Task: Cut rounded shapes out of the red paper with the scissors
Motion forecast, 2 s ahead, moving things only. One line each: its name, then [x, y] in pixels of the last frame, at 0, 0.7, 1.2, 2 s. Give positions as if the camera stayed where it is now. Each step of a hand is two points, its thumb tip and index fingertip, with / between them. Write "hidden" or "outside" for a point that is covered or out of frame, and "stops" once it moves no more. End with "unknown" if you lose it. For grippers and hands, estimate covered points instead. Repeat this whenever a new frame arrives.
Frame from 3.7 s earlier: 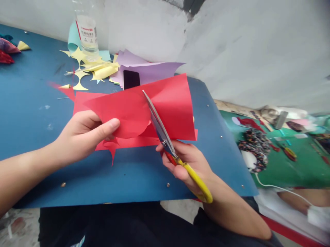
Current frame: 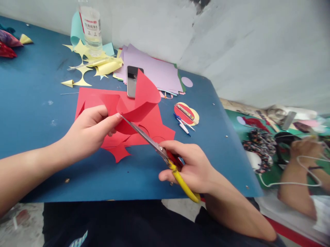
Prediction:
yellow-handled scissors: [165, 155] [159, 160] stops
red paper with curved cuts: [131, 110] [127, 123] [127, 122] hidden
left hand: [122, 119]/[109, 127] [122, 138]/[127, 147] [122, 141]/[128, 151] unknown
right hand: [157, 181]/[156, 153] [153, 187]/[151, 159] [151, 183]/[151, 157] [148, 179]/[152, 159]

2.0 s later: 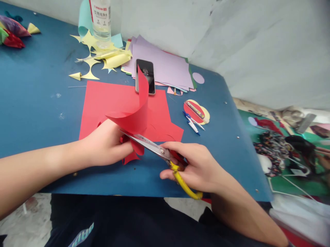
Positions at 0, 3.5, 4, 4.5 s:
yellow-handled scissors: [168, 156] [168, 151] [175, 150] [178, 149]
red paper with curved cuts: hidden [134, 117] [140, 118] [155, 111]
right hand: [157, 177]/[160, 157] [157, 160]/[161, 145] [161, 165]/[165, 147] [170, 171]/[166, 147]

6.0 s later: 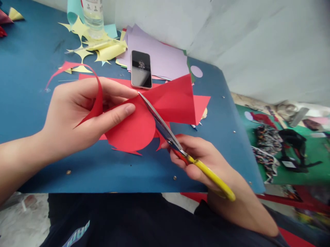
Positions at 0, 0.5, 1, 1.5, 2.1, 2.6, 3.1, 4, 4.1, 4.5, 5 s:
yellow-handled scissors: [182, 152] [190, 149] [190, 149] [189, 154] [190, 154] [190, 153] [185, 150] [179, 152] [180, 153] [181, 155] [184, 154]
red paper with curved cuts: [144, 113] [152, 106] [148, 101] [145, 111] [145, 112] [146, 107] [140, 108] [133, 114] [134, 114] [133, 112] [133, 107]
left hand: [132, 110]/[136, 96] [144, 123]/[133, 119] [134, 114]/[129, 115] [131, 119]/[128, 116] [129, 112]/[127, 113] [127, 107]/[130, 105] [129, 109]/[133, 107] [135, 117]/[139, 103] [137, 116]/[140, 103] [136, 115]/[138, 106] [131, 115]/[126, 112]
right hand: [187, 173]/[161, 148] [192, 167]/[167, 146] [191, 168]/[166, 146] [193, 180]/[165, 149] [196, 181]/[167, 150] [196, 180]/[169, 151] [189, 179]/[167, 150] [185, 181]/[158, 150] [185, 178]/[161, 153] [188, 181]/[162, 154] [189, 178]/[164, 152]

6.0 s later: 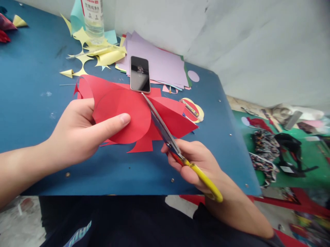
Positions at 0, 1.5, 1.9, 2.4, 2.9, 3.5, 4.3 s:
red paper with curved cuts: [131, 111] [130, 114] [132, 113] [128, 110] [123, 108] stops
left hand: [134, 118]/[125, 127] [133, 121]/[127, 130] [134, 122]/[132, 129] [133, 118]/[127, 127] [130, 115]/[124, 123] [133, 116]/[130, 121] [134, 119]/[129, 125]
right hand: [183, 180]/[164, 156] [182, 175]/[166, 160] [168, 175]/[161, 159] [183, 183]/[162, 156] [179, 181]/[163, 155] [181, 176]/[160, 155] [181, 178]/[160, 155]

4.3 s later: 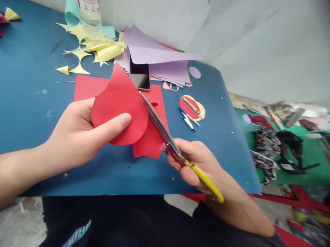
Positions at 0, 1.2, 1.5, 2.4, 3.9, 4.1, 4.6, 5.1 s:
red paper with curved cuts: [123, 108] [124, 109] [125, 110] [124, 111] [125, 115] [124, 113] [124, 112] [125, 118]
left hand: [133, 117]/[128, 124] [131, 114]/[131, 117] [134, 118]/[136, 120] [132, 117]/[131, 123] [136, 125]/[132, 130] [134, 119]/[132, 124] [130, 112]/[127, 121] [135, 123]/[127, 134]

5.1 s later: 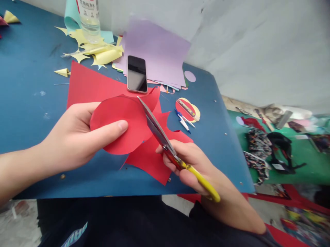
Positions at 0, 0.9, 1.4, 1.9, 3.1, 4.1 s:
yellow-handled scissors: [177, 158] [177, 158] [176, 157] hidden [167, 155] [163, 154]
red paper with curved cuts: [123, 119] [120, 118] [118, 116] [120, 118] [120, 127] [122, 129]
left hand: [132, 125]/[125, 135] [131, 122]/[126, 130] [128, 120]/[123, 129] [132, 123]/[130, 129] [136, 128]/[122, 139] [133, 132]/[130, 142]

